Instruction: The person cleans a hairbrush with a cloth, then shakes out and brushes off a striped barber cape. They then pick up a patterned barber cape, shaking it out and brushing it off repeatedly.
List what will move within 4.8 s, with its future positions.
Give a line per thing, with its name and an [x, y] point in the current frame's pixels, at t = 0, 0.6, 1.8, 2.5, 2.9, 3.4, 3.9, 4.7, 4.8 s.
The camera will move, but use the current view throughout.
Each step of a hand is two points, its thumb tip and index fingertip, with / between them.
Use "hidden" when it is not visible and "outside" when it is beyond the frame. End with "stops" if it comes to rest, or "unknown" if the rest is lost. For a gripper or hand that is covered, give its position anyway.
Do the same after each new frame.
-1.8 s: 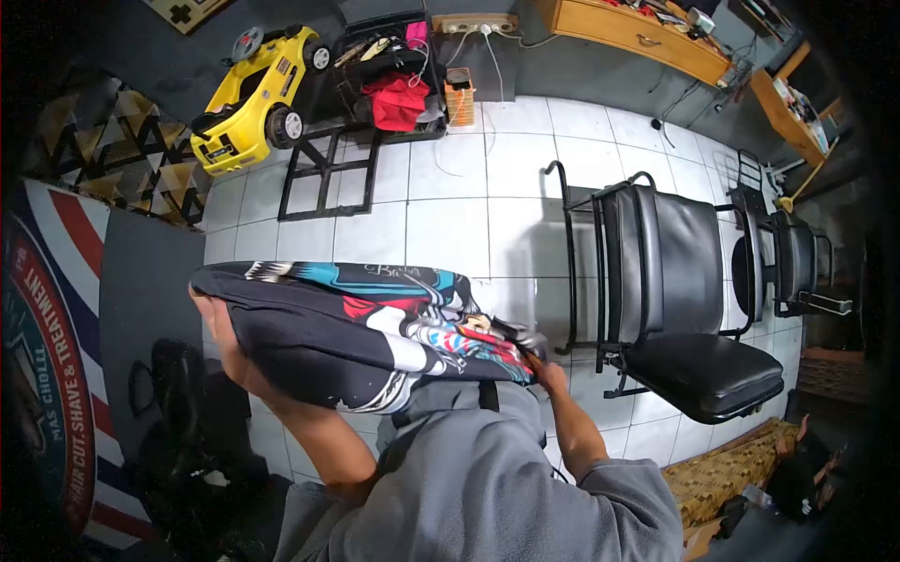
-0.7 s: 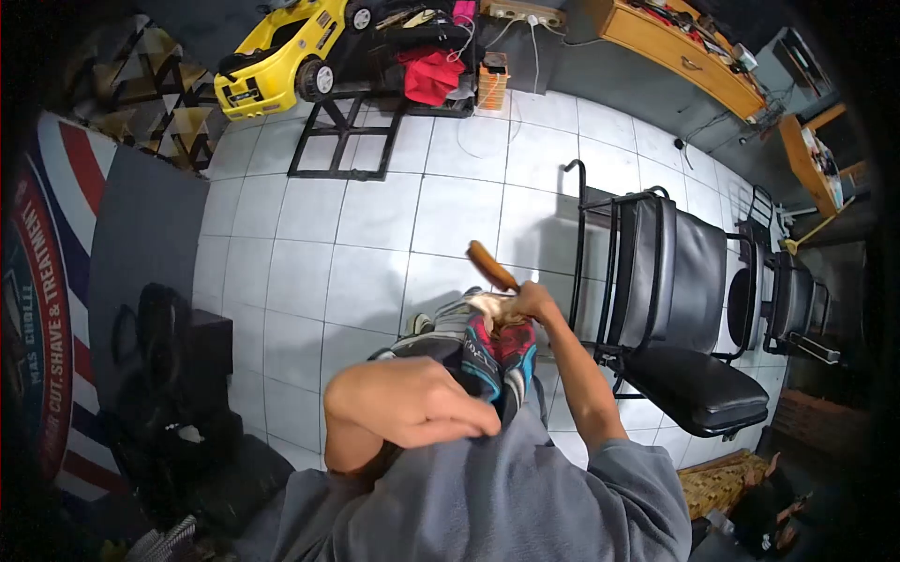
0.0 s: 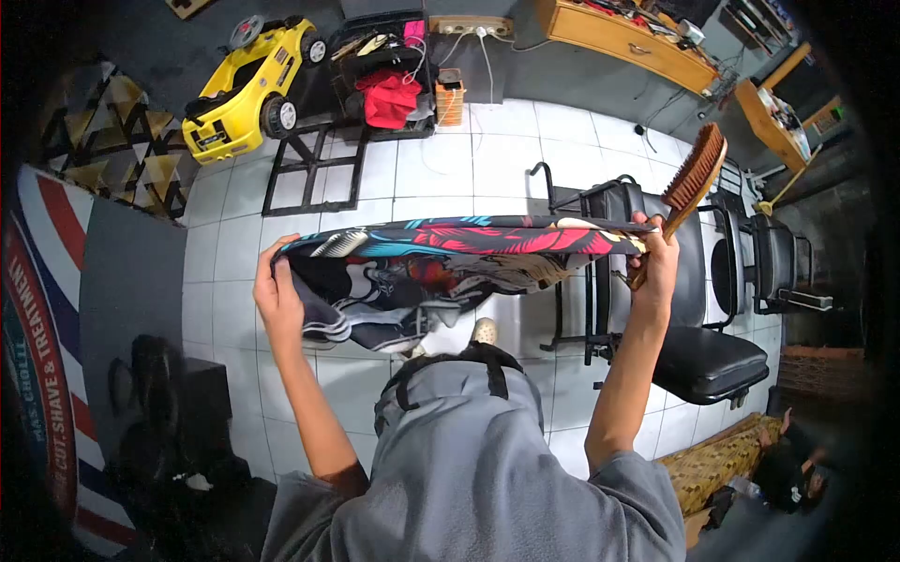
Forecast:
colorful patterned barber cape: [443, 267] [496, 295] [397, 279] [348, 270] [422, 277] [403, 264] [439, 261] [430, 261] [436, 249]
wooden brush with brown bristles: [686, 190] [629, 175] [515, 322] [493, 345] [513, 239] [480, 318] [492, 217] [514, 206] [483, 201]
left hand: [284, 256]/[288, 243] [436, 360]/[440, 353] [335, 245]/[351, 222] [286, 222]/[292, 206] [413, 234]/[403, 248] [376, 210]/[393, 218] [425, 213]/[439, 206] [386, 192]/[409, 181] [402, 184]/[422, 172]
right hand: [643, 229]/[650, 228] [591, 211]/[606, 217] [520, 324]/[525, 338] [507, 349]/[512, 353] [516, 290]/[501, 314] [492, 331]/[501, 343] [499, 280]/[478, 302] [521, 259]/[505, 289] [498, 264]/[475, 294]

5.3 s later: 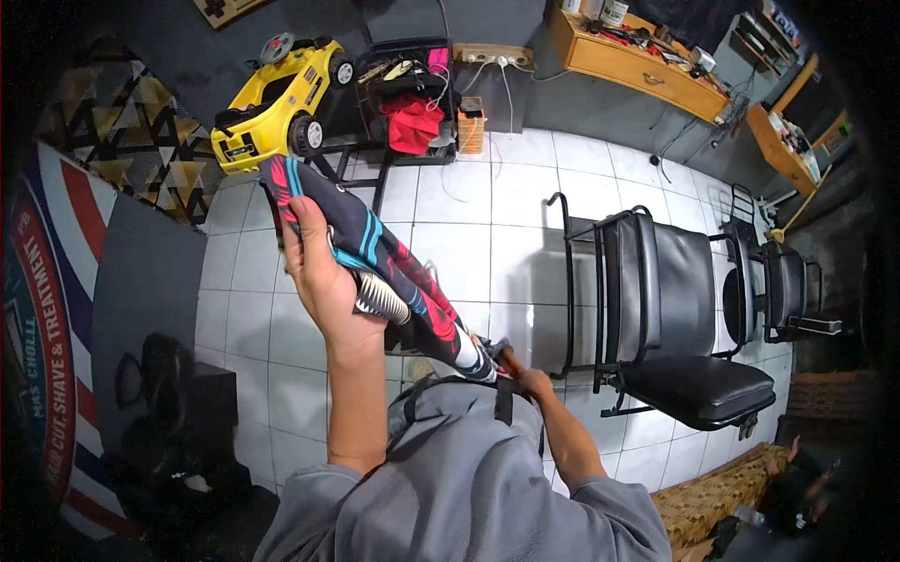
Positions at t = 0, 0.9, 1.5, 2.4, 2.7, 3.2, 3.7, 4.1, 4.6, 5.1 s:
colorful patterned barber cape: [387, 274] [383, 273] [387, 256] [357, 260] [370, 269] [387, 238] [422, 272] [432, 268] [456, 281] [457, 265]
wooden brush with brown bristles: [509, 360] [514, 352] [442, 316] [456, 338] [495, 307] [442, 319] [530, 246] [465, 295] [526, 283] [495, 329]
left hand: [300, 201]/[319, 182] [331, 207]/[329, 179] [334, 195]/[321, 164] [295, 214]/[263, 212] [303, 227]/[270, 225] [355, 209]/[299, 201] [379, 216]/[373, 192] [408, 201]/[418, 188] [427, 200]/[431, 182] [430, 193]/[438, 184]
right hand: [517, 367]/[524, 373] [523, 359]/[530, 367] [462, 341]/[462, 340] [469, 346]/[473, 355] [507, 330]/[513, 341] [453, 333]/[453, 344] [539, 289]/[529, 313] [482, 320]/[480, 324] [537, 319]/[530, 341] [504, 334]/[506, 344]

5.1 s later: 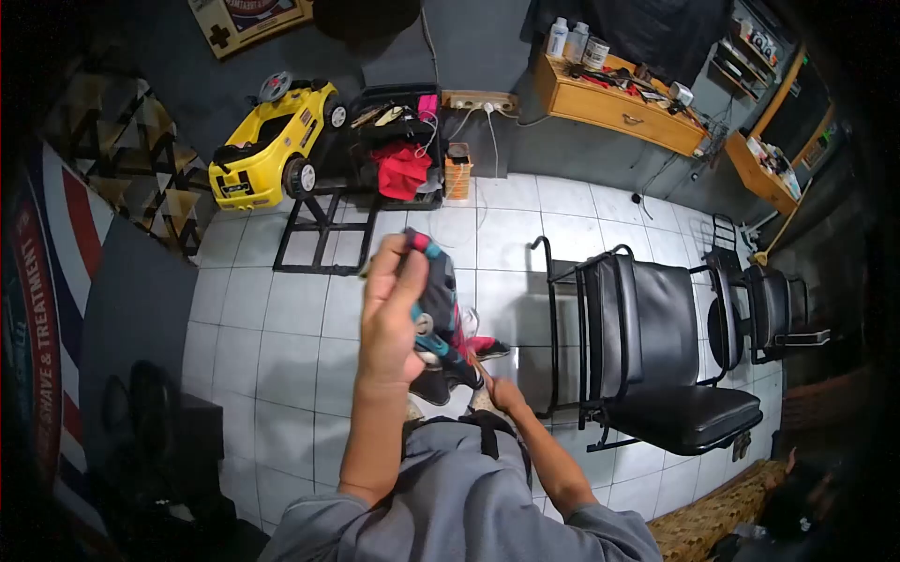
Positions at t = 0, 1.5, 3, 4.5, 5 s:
colorful patterned barber cape: [440, 316] [469, 356] [407, 367] [412, 357] [448, 339]
wooden brush with brown bristles: [480, 371] [500, 275] [414, 332] [497, 396] [450, 306]
left hand: [417, 253]/[424, 245] [475, 398]/[482, 366] [376, 280]/[351, 272] [354, 323]/[335, 284] [419, 335]/[432, 331]
right hand: [488, 376]/[490, 386] [487, 334]/[491, 327] [459, 392]/[451, 401] [501, 403]/[507, 411] [470, 357]/[460, 358]

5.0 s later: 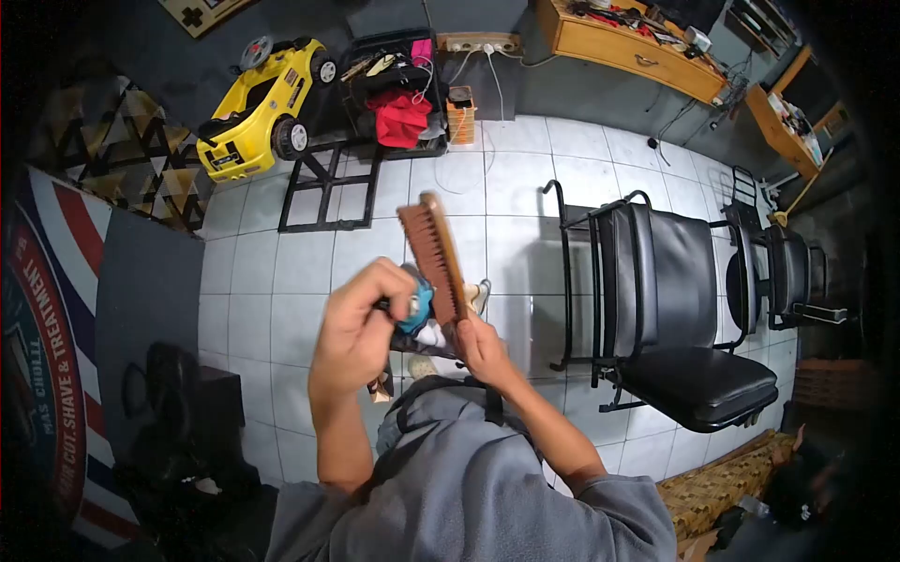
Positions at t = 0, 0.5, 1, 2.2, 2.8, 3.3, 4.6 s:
colorful patterned barber cape: [418, 320] [410, 335] [424, 341] [416, 325] [402, 312] [381, 315] [399, 314]
wooden brush with brown bristles: [439, 267] [509, 307] [484, 248] hidden [501, 250] [495, 346] [489, 244]
left hand: [385, 316]/[395, 313] [363, 336]/[360, 331] [364, 330]/[393, 317] [421, 257]/[432, 270] [356, 232]/[380, 241] [316, 233]/[338, 239] [382, 271]/[387, 237]
right hand: [462, 324]/[453, 325] [499, 344]/[511, 347] [465, 333]/[479, 316] [454, 324]/[453, 329] [495, 306]/[467, 320] [494, 336]/[498, 350] [497, 302]/[478, 330]

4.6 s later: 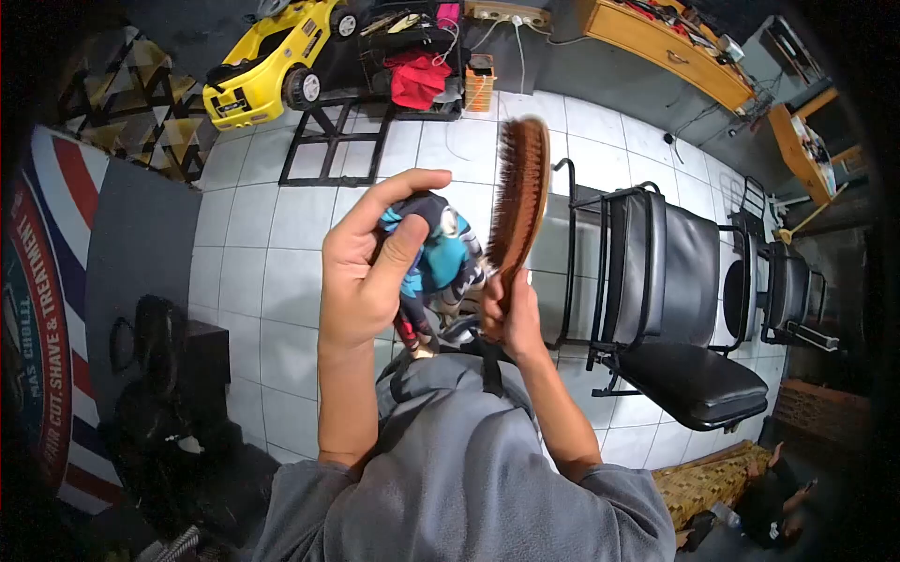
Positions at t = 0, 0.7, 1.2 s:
colorful patterned barber cape: [437, 267] [413, 261] [387, 269]
wooden brush with brown bristles: [517, 208] [503, 244] [481, 319]
left hand: [423, 215]/[431, 178] [414, 245]/[375, 146] [338, 188]/[275, 110]
right hand: [520, 270]/[496, 298] [518, 283]/[511, 307] [482, 324]/[488, 328]

